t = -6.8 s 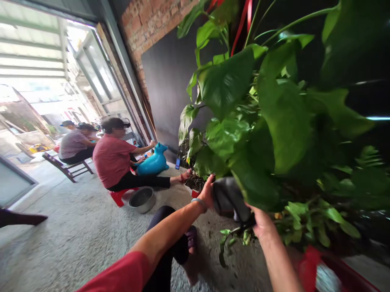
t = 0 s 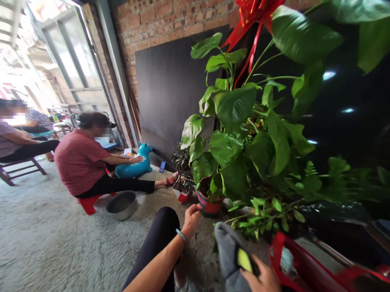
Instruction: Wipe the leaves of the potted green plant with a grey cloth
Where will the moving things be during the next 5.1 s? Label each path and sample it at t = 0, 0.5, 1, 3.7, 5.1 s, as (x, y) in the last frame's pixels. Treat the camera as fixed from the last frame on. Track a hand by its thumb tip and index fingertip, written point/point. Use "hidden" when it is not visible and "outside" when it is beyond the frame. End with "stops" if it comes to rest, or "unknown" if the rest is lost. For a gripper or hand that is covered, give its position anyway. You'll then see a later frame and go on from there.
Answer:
grey cloth with a yellow-green underside: hidden (243, 228) (235, 245) (245, 265) hidden
left hand: (202, 214)/(202, 210) (231, 212)/(232, 193) (221, 211)/(223, 192) (179, 213)/(181, 211) (174, 218)/(175, 212)

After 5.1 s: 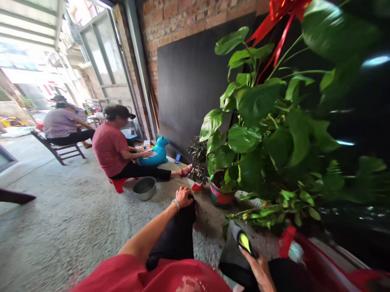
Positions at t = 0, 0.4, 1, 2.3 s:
grey cloth with a yellow-green underside: hidden hidden (276, 181) (285, 148)
left hand: (191, 200)/(192, 196) (195, 202)/(196, 199) (198, 203)/(200, 200) (249, 184)/(250, 174)

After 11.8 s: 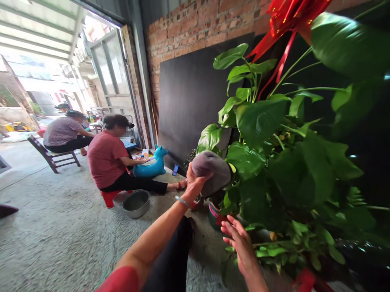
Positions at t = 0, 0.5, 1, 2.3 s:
grey cloth with a yellow-green underside: (213, 173) (215, 172) (223, 195) outside
left hand: (214, 175)/(206, 167) (214, 174)/(207, 168) (223, 188)/(216, 173) outside/(298, 283)
right hand: (226, 219)/(226, 216) (234, 214)/(235, 213) (247, 224)/(247, 222) unknown

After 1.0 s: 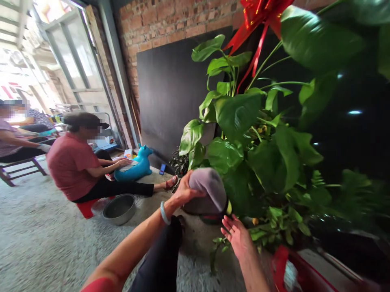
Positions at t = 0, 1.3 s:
grey cloth with a yellow-green underside: (207, 192) (285, 286)
left hand: (206, 185)/(199, 170) outside/(275, 267)

